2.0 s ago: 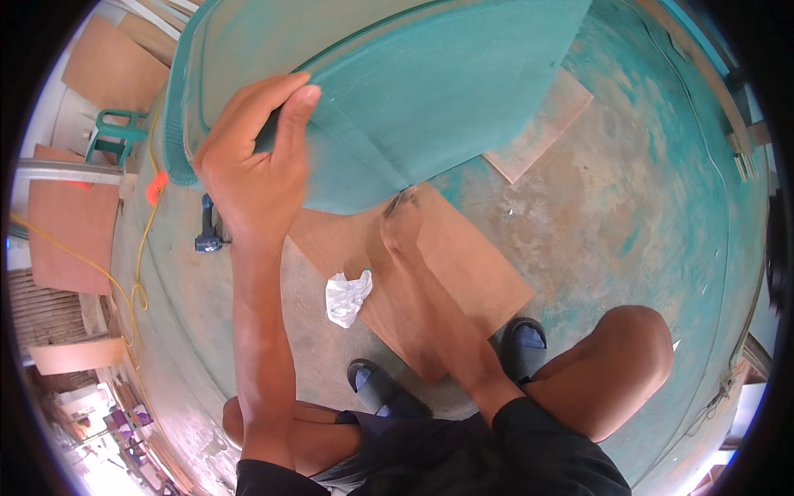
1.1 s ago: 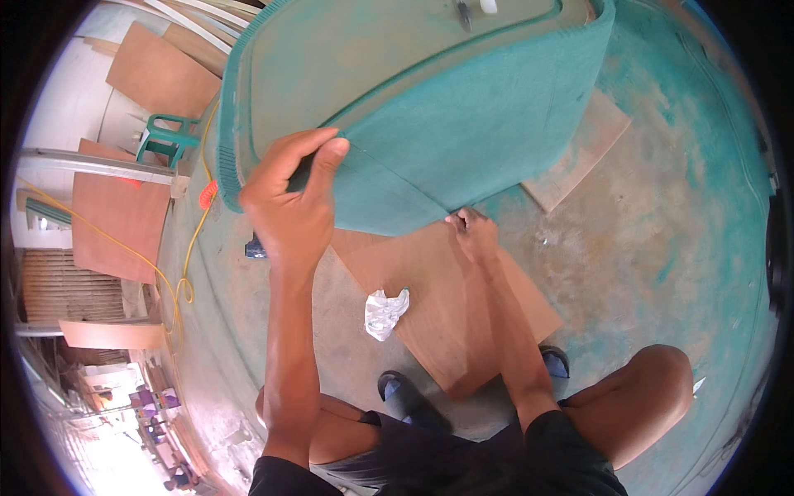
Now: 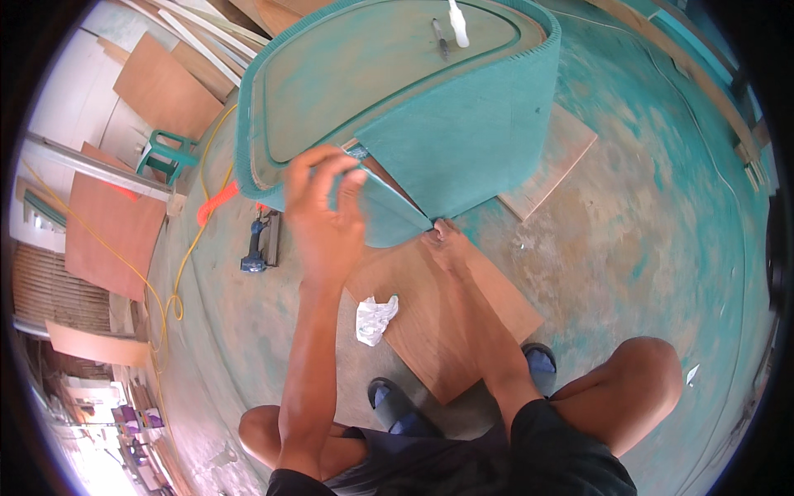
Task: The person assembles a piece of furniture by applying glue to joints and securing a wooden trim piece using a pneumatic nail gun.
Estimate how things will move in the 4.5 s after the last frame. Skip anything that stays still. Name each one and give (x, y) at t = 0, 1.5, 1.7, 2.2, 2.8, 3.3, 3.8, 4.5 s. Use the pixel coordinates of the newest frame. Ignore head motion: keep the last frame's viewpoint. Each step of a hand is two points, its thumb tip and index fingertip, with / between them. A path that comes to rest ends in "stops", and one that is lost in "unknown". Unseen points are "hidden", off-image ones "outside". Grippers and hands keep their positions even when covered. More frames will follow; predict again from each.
narrow teal trim strip: (391, 196) (466, 231) (454, 230) (404, 214) (393, 192) (392, 192) (383, 192) (377, 181)
left hand: (359, 169)/(354, 162) (443, 242)/(442, 233) (454, 232)/(453, 223) (447, 231)/(447, 221) (453, 228)/(445, 219) (453, 227)/(445, 221) (444, 221)/(428, 240) (434, 225)/(429, 245)
right hand: (424, 236)/(434, 230) (556, 207)/(572, 198) (503, 229)/(518, 211) (398, 199)/(409, 180) (373, 144)/(376, 131) (383, 142)/(375, 130) (387, 151)/(372, 109) (372, 150)/(352, 129)

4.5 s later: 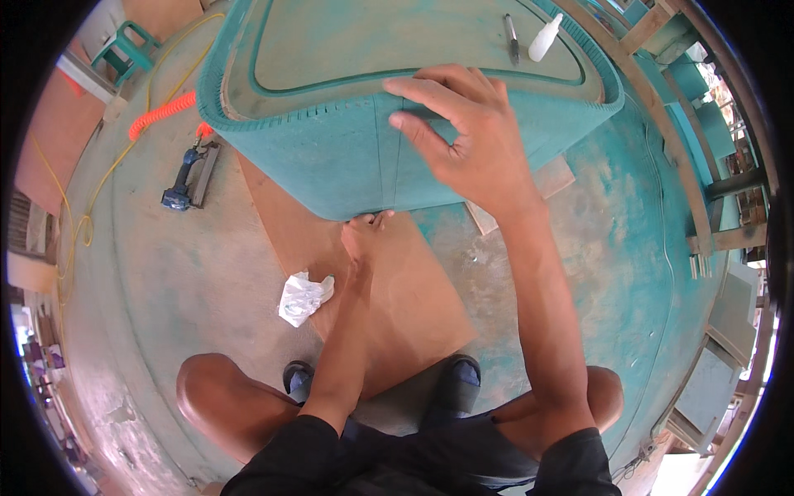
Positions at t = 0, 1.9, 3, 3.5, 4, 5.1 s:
narrow teal trim strip: (388, 159) (362, 168) (392, 168) stops
left hand: (390, 210)/(377, 228) (373, 114)/(371, 86) (303, 57)/(320, 46) (316, 71)/(335, 75) (415, 46)/(426, 75) (399, 103)/(382, 73)
right hand: (403, 121)/(394, 86) (371, 221)/(364, 215) (346, 275)/(350, 265) (279, 219)/(275, 210) (229, 246)/(225, 239) (233, 235)/(227, 224)

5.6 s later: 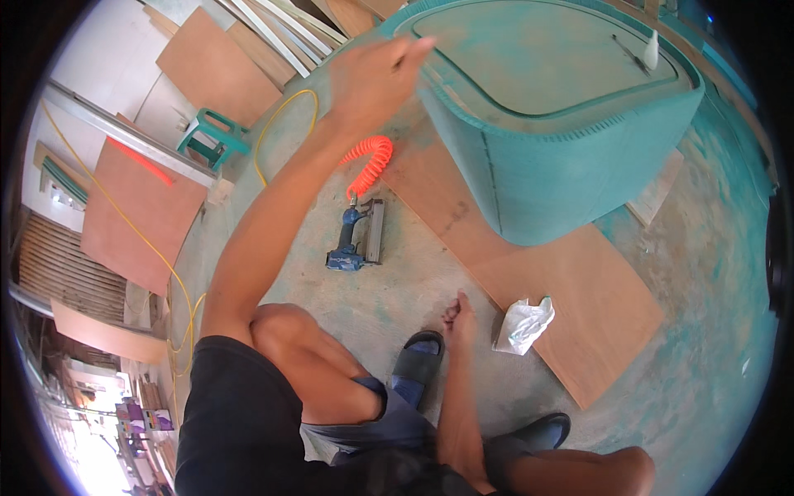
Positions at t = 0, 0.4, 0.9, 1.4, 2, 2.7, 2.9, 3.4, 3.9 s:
blue pneumatic nail gun: (356, 238) (356, 238) (358, 243) (436, 295) (550, 314) (602, 286) (608, 285) (626, 290) (622, 290)
orange coiled air hose: (372, 151) (372, 151) (358, 149) (418, 223) (481, 291) (482, 301) (491, 306) (537, 313) (532, 316)
left hand: (426, 56)/(401, 76) (345, 234)/(336, 229) (349, 233)/(336, 231) (388, 259)/(392, 264) (452, 292)/(450, 311) (609, 108)/(606, 87) (609, 116)/(613, 96) (607, 106)/(608, 88) (605, 103)/(608, 89)
right hand: (459, 291)/(452, 303) (449, 302)/(445, 316) (379, 329)/(382, 340) (367, 307)/(386, 296) (487, 287)/(487, 283) (586, 259)/(574, 261) stops

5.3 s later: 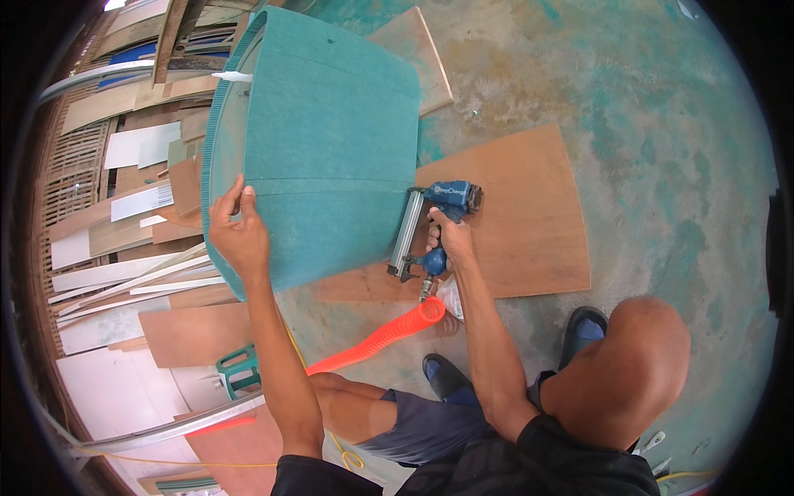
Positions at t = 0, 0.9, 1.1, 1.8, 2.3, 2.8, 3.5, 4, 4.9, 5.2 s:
narrow teal trim strip: (333, 186) (332, 185) (329, 183) (285, 176) (280, 179) (278, 180) (276, 182) (277, 179) (320, 183) (307, 195)
blue pneumatic nail gun: (434, 224) (434, 226) (430, 226) (344, 210) (341, 212) (340, 215) (338, 218) (343, 214) (399, 242) (424, 236)
orange coiled air hose: (382, 335) (381, 335) (377, 336) (352, 336) (350, 338) (350, 339) (351, 341) (351, 340) (361, 361) (355, 362)
left hand: (248, 189)/(242, 177) (247, 188)/(242, 176) (250, 186)/(244, 174) (262, 182)/(257, 170) (260, 183)/(254, 171) (260, 183)/(254, 171) (260, 183)/(254, 172) (259, 183)/(252, 173) (238, 176)/(229, 174) (349, 278)/(327, 245)
right hand: (431, 210)/(432, 217) (431, 210)/(434, 218) (432, 209)/(429, 217) (323, 202)/(337, 216) (319, 208)/(335, 221) (320, 216)/(336, 227) (318, 217)/(332, 225) (324, 210)/(338, 219) (402, 222)/(398, 229) (440, 214)/(424, 217)

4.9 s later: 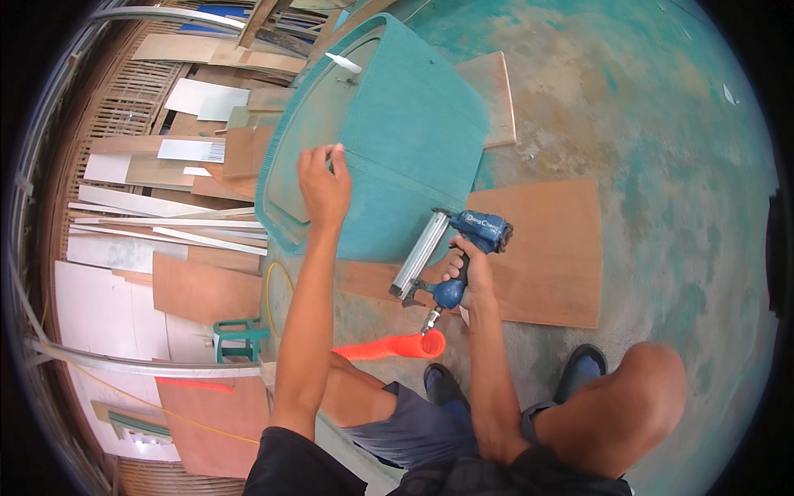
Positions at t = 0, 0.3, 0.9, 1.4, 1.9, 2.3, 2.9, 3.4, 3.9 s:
blue pneumatic nail gun: (452, 253) (480, 249) (471, 269) (465, 270) (469, 273) (513, 266) (588, 289) stops
orange coiled air hose: (387, 347) (388, 343) (359, 361) (359, 354) (375, 349) (385, 354) (426, 359) stops
left hand: (336, 151)/(326, 147) (412, 265)/(403, 232) (436, 322)/(403, 293) (379, 297)/(381, 296) (328, 275)/(359, 256) (366, 246)/(367, 241) (380, 157)/(357, 140) (455, 224)/(454, 191) (469, 233)/(477, 208)
right hand: (459, 236)/(453, 242) (496, 236)/(482, 235) (490, 257)/(475, 255) (486, 257)/(469, 254) (488, 262)/(472, 260) (523, 254)/(515, 251) (595, 272)/(590, 274) (596, 276)/(590, 278) (595, 280)/(587, 281)

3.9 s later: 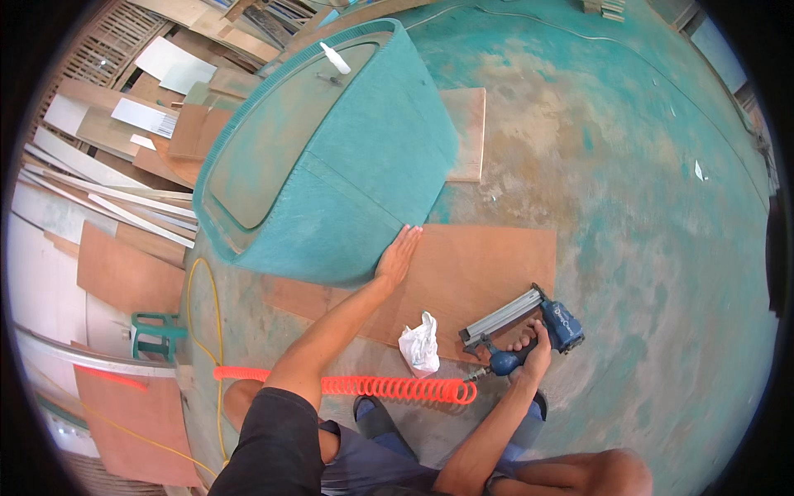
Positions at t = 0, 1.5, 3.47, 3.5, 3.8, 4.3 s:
orange coiled air hose: (354, 386) (347, 386) (317, 386) stops
left hand: (408, 259)/(420, 234) (277, 237)/(272, 219) (242, 246)/(258, 240) (250, 249)/(267, 240) (300, 270)/(306, 256) (271, 255)/(279, 250)
right hand: (540, 321)/(531, 322) (526, 310)/(517, 334) (590, 305)/(595, 298) (579, 310)/(584, 302) (540, 321)/(545, 301) (568, 330)/(576, 310)

